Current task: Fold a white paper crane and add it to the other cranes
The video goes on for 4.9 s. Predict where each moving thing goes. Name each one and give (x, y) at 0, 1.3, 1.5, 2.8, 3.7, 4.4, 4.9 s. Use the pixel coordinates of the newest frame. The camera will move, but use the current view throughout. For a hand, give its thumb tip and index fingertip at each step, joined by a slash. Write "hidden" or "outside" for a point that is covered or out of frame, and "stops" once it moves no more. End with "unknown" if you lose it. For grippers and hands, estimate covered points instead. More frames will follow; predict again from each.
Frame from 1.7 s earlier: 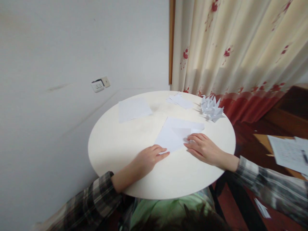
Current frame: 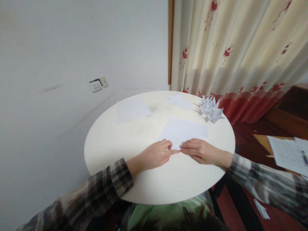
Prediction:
white paper sheet with folds: (182, 133) (173, 141) (172, 140) (172, 131) (172, 132) (173, 133) (177, 134)
left hand: (169, 155)/(179, 153) (128, 177)/(142, 172) (119, 181)/(132, 177) (150, 146)/(155, 138) (148, 145)/(153, 138) (149, 144)/(154, 138) (151, 146)/(156, 139)
right hand: (189, 155)/(179, 153) (186, 158)/(176, 156) (187, 158)/(177, 156) (169, 147)/(161, 142) (176, 146)/(167, 146) (193, 152)/(183, 150) (207, 157)/(196, 154)

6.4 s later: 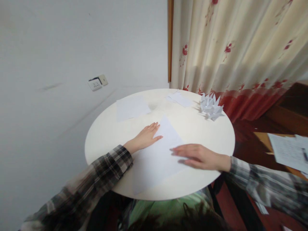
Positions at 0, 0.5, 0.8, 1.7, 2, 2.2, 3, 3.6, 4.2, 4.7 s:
white paper sheet with folds: (159, 154) (160, 161) (162, 161) (163, 160) (166, 152) (163, 142) (163, 144) (162, 140) (166, 128) (165, 128)
left hand: (162, 136)/(160, 126) (163, 140)/(164, 127) (160, 147)/(161, 133) (132, 183)/(140, 160) (144, 166)/(149, 153) (150, 158)/(153, 151) (152, 138)/(151, 132) (153, 139)/(156, 132) (150, 133)/(153, 128) (150, 132)/(152, 127)
right hand: (186, 160)/(175, 152) (164, 136)/(162, 125) (165, 134)/(164, 123) (169, 129)/(167, 118) (167, 138)/(161, 124) (167, 147)/(159, 134) (168, 144)/(166, 138) (168, 141)/(167, 135) (180, 123)/(185, 111) (178, 126)/(176, 126)

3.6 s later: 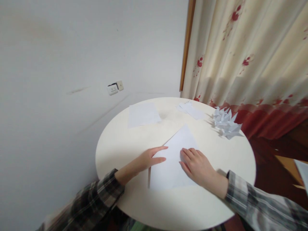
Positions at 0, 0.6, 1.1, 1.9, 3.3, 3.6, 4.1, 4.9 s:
white paper sheet with folds: (174, 160) (179, 147) (179, 147) (184, 152) (183, 136) (179, 135) (177, 145) (181, 155)
left hand: (165, 159)/(168, 149) (162, 151)/(165, 145) (162, 150)/(164, 144) (162, 150)/(163, 144) (162, 147)/(160, 150) (162, 145)/(158, 149) (161, 148)/(155, 138) (179, 164)/(185, 152)
right hand: (181, 163)/(179, 154) (196, 145)/(200, 130) (193, 149)/(190, 147) (209, 147)/(202, 143) (198, 145)/(197, 146) (194, 143)/(193, 141) (193, 144)/(192, 139) (187, 144)/(186, 139)

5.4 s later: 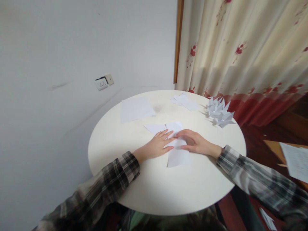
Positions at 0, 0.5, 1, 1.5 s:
right hand: (181, 148)/(176, 136) (182, 159)/(174, 144) (183, 163)/(174, 145) (187, 167)/(176, 147)

